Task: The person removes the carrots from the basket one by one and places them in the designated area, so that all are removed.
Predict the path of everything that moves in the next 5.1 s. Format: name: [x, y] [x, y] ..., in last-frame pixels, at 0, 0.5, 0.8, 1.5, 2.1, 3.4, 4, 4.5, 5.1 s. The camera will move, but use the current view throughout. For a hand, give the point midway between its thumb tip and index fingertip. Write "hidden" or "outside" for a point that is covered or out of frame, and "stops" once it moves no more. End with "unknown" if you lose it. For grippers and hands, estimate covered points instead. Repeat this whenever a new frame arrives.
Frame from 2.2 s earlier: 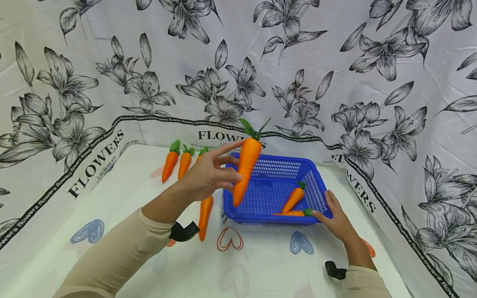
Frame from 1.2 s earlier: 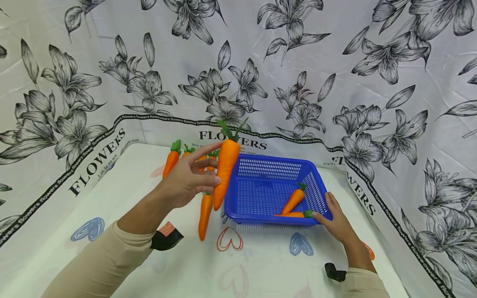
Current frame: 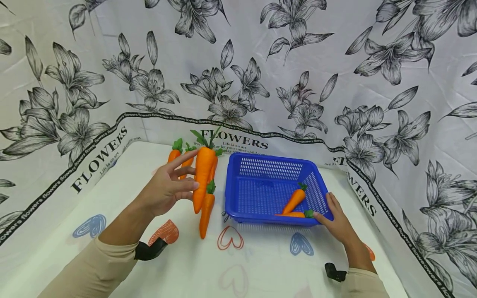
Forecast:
orange toy carrot with thin leaves: [203, 175] [187, 181] [186, 182] [181, 188] [180, 195] [183, 205] [182, 207] stops
left hand: [192, 167] [185, 172] [183, 175] [180, 182] [178, 189] [181, 201] [181, 204] [179, 204] [175, 192]

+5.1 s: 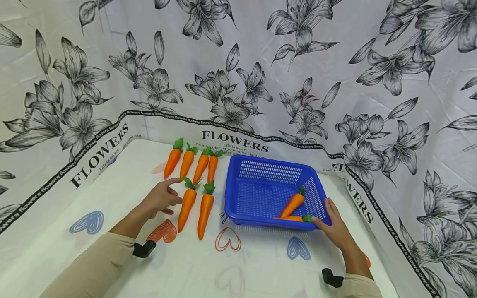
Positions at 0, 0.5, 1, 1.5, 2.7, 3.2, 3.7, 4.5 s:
left hand: [176, 191] [179, 177] [190, 168] [207, 164] [249, 153] [261, 155] [273, 159] [284, 166]

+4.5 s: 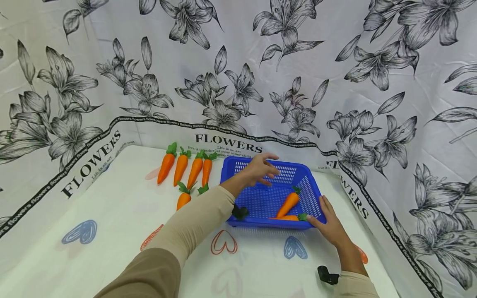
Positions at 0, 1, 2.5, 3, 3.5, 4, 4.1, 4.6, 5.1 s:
left hand: [276, 166] [284, 174] [287, 194] [289, 199] [289, 206] [286, 208] [285, 209] [284, 203] [286, 193]

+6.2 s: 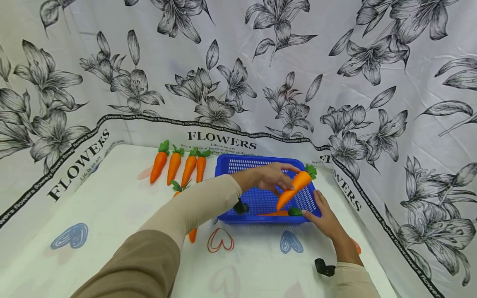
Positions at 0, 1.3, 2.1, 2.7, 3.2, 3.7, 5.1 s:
orange toy carrot with bushy leaves: [294, 188] [277, 178] [251, 173] [230, 170] [212, 170] [191, 169] [155, 186]
left hand: [294, 181] [275, 167] [247, 160] [224, 157] [205, 155] [184, 154] [148, 176]

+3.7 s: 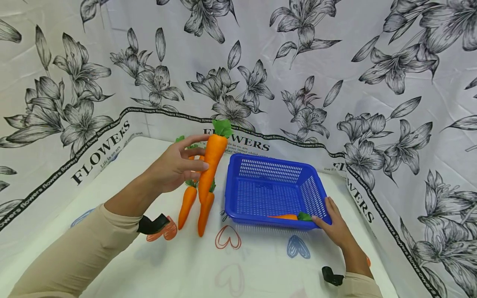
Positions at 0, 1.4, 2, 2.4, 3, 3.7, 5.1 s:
orange toy carrot with bushy leaves: [211, 165] [172, 179] [168, 186] [166, 192] [166, 200] [167, 200] [170, 199]
left hand: [204, 150] [167, 168] [162, 176] [161, 184] [163, 192] [163, 194] [167, 163]

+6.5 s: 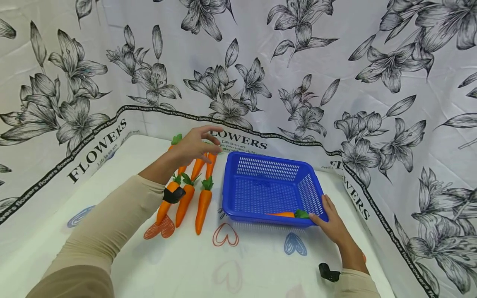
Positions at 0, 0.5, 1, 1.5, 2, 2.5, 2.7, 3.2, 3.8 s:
left hand: [217, 139] [237, 140] [255, 146] [280, 157] [294, 166] [297, 177] [297, 184] [298, 195] [298, 200]

